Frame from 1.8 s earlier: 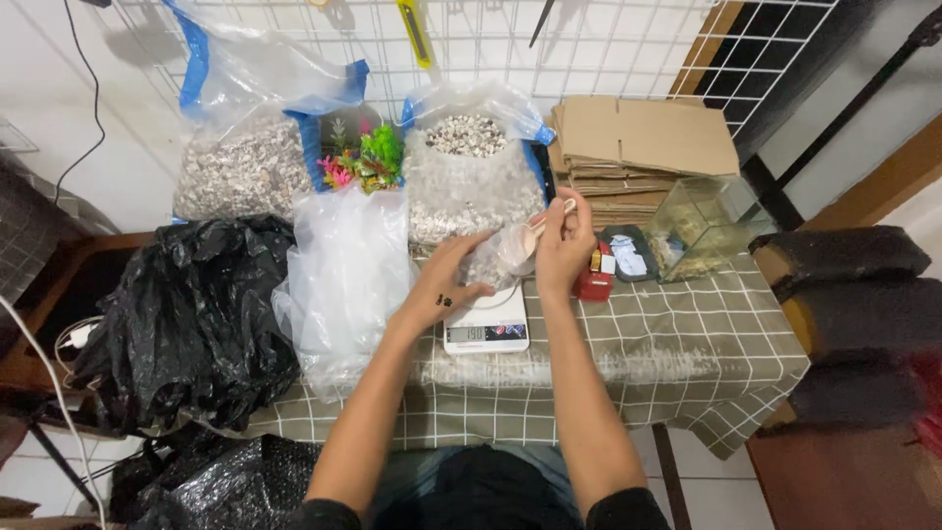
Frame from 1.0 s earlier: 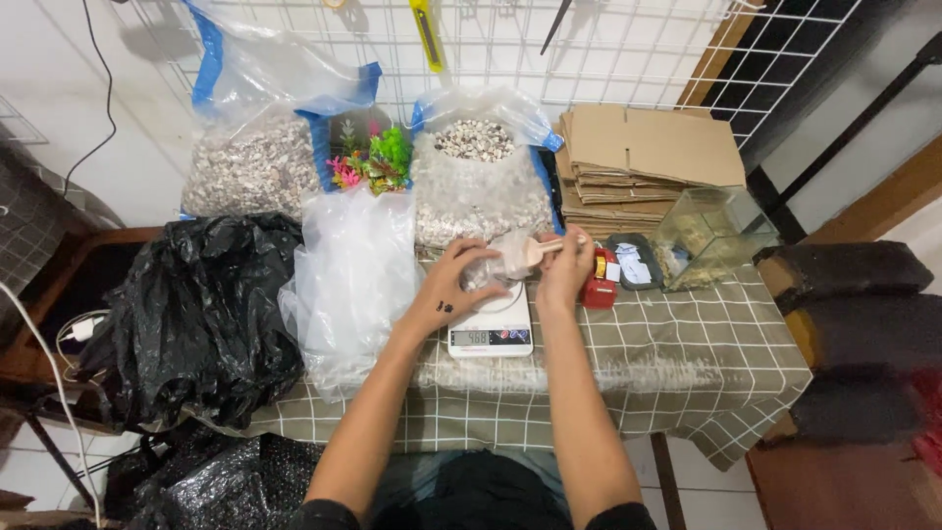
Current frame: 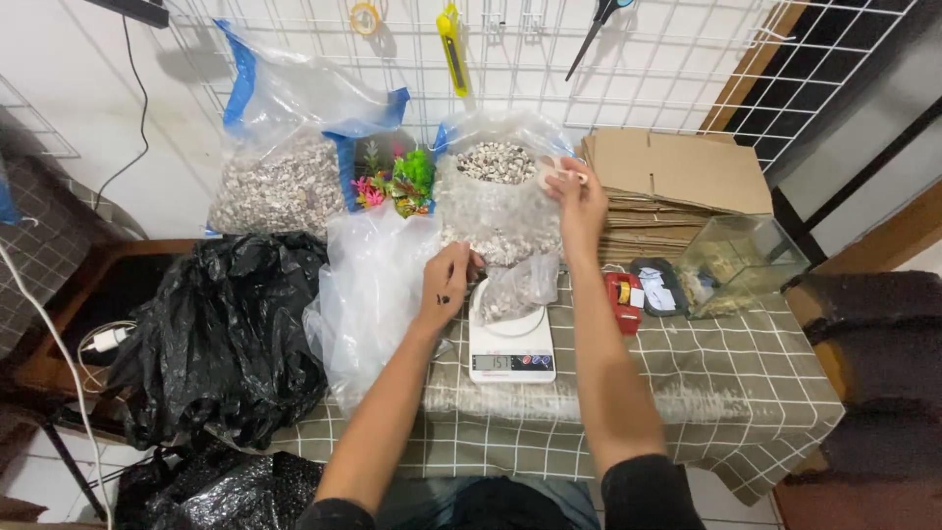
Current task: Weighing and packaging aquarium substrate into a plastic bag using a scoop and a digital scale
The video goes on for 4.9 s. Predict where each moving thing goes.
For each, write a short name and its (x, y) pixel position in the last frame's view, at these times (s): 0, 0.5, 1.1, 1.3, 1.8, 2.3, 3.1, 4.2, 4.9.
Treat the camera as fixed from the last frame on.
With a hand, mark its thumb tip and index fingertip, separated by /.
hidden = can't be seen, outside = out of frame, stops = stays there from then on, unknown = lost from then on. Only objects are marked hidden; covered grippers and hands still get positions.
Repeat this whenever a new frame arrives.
pale pink plastic scoop: (551, 175) (600, 260) (590, 272) (606, 275) (572, 264) (552, 265) (562, 265) (591, 246) (576, 267)
left hand: (466, 241)/(481, 265) (493, 266)/(504, 266) (490, 271)/(501, 269) (489, 271)/(502, 270) (512, 299)/(507, 275) (522, 317)/(508, 274) (512, 281)/(507, 270) (460, 239)/(476, 254) (506, 274)/(510, 267)
right hand: (575, 175)/(569, 161) (664, 251)/(657, 239) (654, 251)/(642, 248) (675, 262)/(661, 259) (619, 247)/(604, 242) (595, 234)/(580, 231) (604, 245)/(593, 244) (658, 242)/(643, 230) (633, 246)/(613, 236)

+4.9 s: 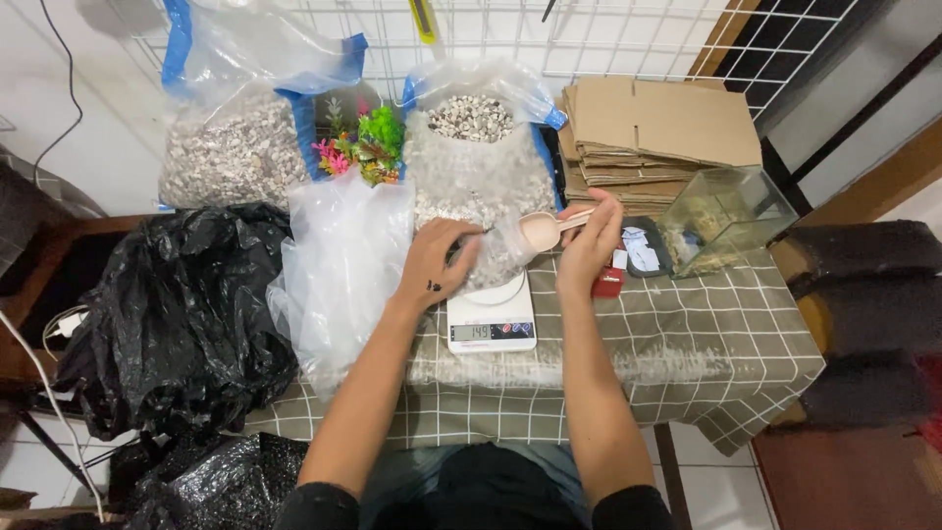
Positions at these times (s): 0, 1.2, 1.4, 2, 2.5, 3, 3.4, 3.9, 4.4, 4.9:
pale pink plastic scoop: (553, 228) (532, 234) (552, 232) (526, 132) (563, 188) (557, 230) (530, 238) (552, 228) (563, 219) (567, 221)
left hand: (479, 239)/(483, 231) (509, 276)/(496, 229) (477, 229)/(477, 215) (398, 201)/(419, 201) (419, 204)/(438, 213) (459, 226)/(464, 235) (481, 253)/(478, 239) (456, 229)/(459, 235) (435, 228)/(445, 234) (415, 217)/(433, 230)
right hand: (613, 204)/(592, 193) (581, 204)/(560, 205) (599, 208)/(580, 205) (577, 125)/(568, 122) (619, 189)/(601, 176) (617, 202)/(596, 196) (582, 206)/(562, 201) (621, 215)/(600, 204) (616, 211)/(610, 206) (630, 211)/(619, 201)

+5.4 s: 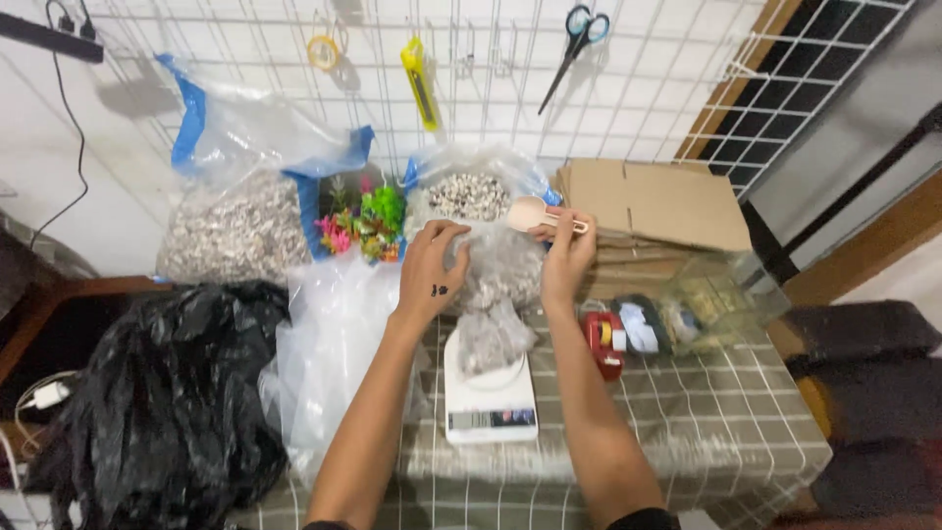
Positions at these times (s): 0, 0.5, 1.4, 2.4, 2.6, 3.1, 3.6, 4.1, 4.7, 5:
pale pink plastic scoop: (540, 216) (513, 203) (570, 260) (546, 274) (549, 272) (544, 270) (539, 235) (506, 203) (524, 207) (554, 245)
left hand: (464, 240)/(469, 230) (453, 224)/(454, 228) (454, 257)/(455, 237) (445, 319)/(459, 327) (437, 319)/(457, 329) (440, 320)/(456, 331) (462, 273)/(467, 262) (452, 234)/(455, 226) (453, 233)/(454, 234) (454, 254)/(458, 234)
right hand: (570, 213)/(567, 216) (545, 192)/(535, 197) (630, 248)/(621, 246) (582, 290)/(575, 283) (588, 290)/(577, 279) (561, 289)/(564, 281) (563, 238)/(561, 233) (534, 199)/(525, 202) (571, 210)/(555, 211) (611, 243)/(595, 244)

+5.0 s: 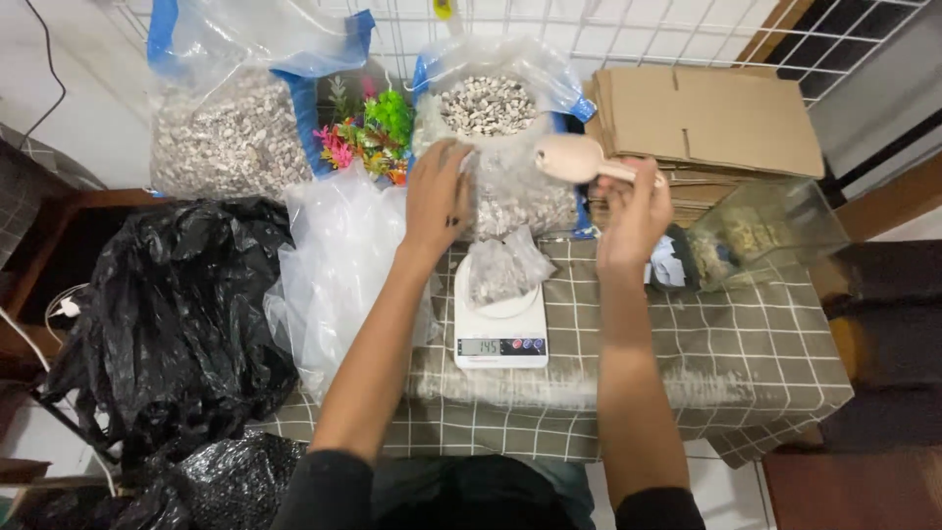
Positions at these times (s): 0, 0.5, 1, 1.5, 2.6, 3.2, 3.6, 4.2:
pale pink plastic scoop: (583, 162) (584, 232) (598, 223) (586, 215) (584, 218) (564, 207) (570, 214) (625, 244)
small clear plastic bag of substrate: (505, 269) (505, 269) (505, 269) (513, 265) (510, 280) (510, 280) (513, 278) (529, 274)
left hand: (467, 171)/(472, 147) (456, 229)/(465, 219) (430, 231)/(442, 220) (530, 278)/(523, 231) (458, 243)/(467, 226) (441, 254)/(457, 251) (477, 251)/(493, 254) (546, 249)/(541, 240)
right hand: (650, 161)/(631, 161) (648, 207)/(621, 215) (657, 237)/(634, 227) (642, 226)/(624, 220) (644, 233)/(623, 226) (606, 225)/(603, 216) (618, 232)/(612, 219) (686, 239)/(669, 230)

